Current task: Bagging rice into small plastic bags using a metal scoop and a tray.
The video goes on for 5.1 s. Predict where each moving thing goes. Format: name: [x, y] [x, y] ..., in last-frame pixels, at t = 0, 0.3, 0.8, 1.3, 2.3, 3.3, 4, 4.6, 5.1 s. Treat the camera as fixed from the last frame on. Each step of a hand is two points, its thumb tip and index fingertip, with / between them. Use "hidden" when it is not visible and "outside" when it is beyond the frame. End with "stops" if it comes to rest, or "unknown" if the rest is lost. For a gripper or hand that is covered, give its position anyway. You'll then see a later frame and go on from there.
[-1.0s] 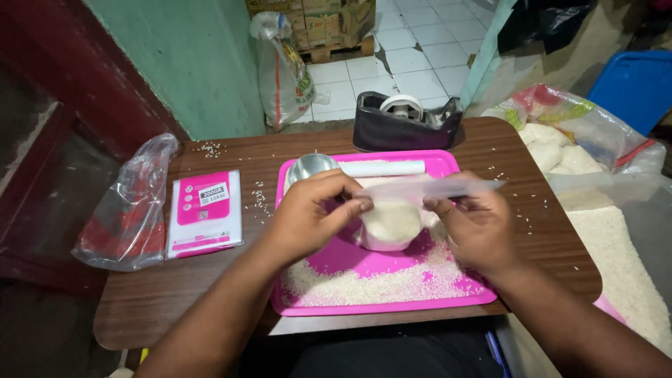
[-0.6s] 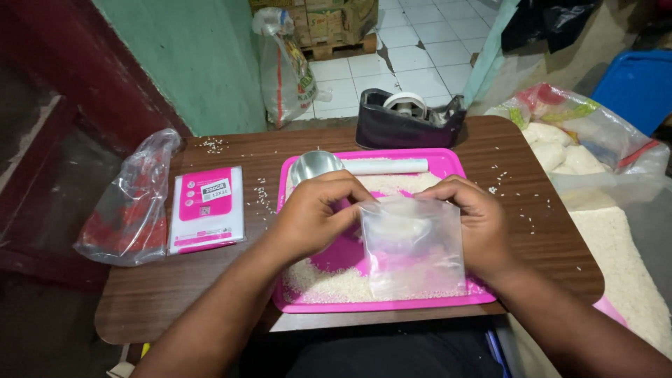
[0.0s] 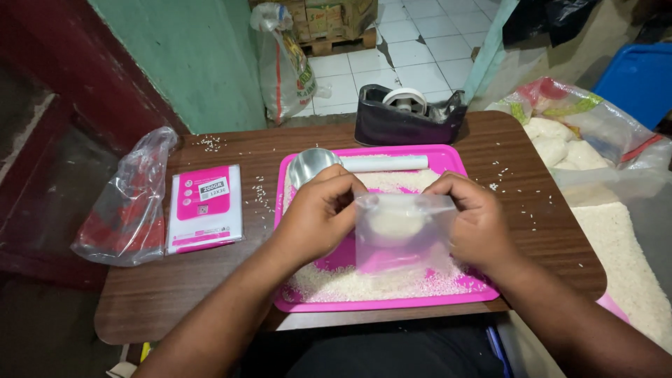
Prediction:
small clear plastic bag of rice: [399, 224] [402, 220] [394, 209] [395, 200] [392, 215] [394, 214] [398, 212] [391, 209] [400, 208]
left hand: [365, 206]/[369, 202] [365, 195]/[361, 207] [358, 189]/[358, 215] [366, 204]/[362, 205] [360, 199]/[354, 220] [361, 190]/[357, 210] [411, 262]/[406, 204] [394, 245]/[415, 202] [393, 239]/[414, 208]
right hand: [423, 210]/[421, 205] [433, 207]/[430, 196] [447, 190]/[428, 198] [435, 198]/[430, 208] [425, 207]/[420, 218] [428, 229]/[432, 246] [429, 239]/[425, 223] [413, 242]/[412, 232] [435, 230]/[435, 215]

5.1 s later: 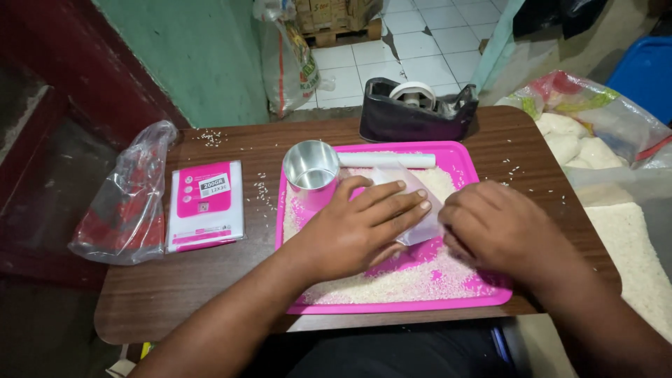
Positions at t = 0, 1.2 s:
left hand: [401, 240]/[425, 209] [403, 222]/[389, 225]
right hand: [446, 231]/[446, 216] [490, 217]/[484, 199]

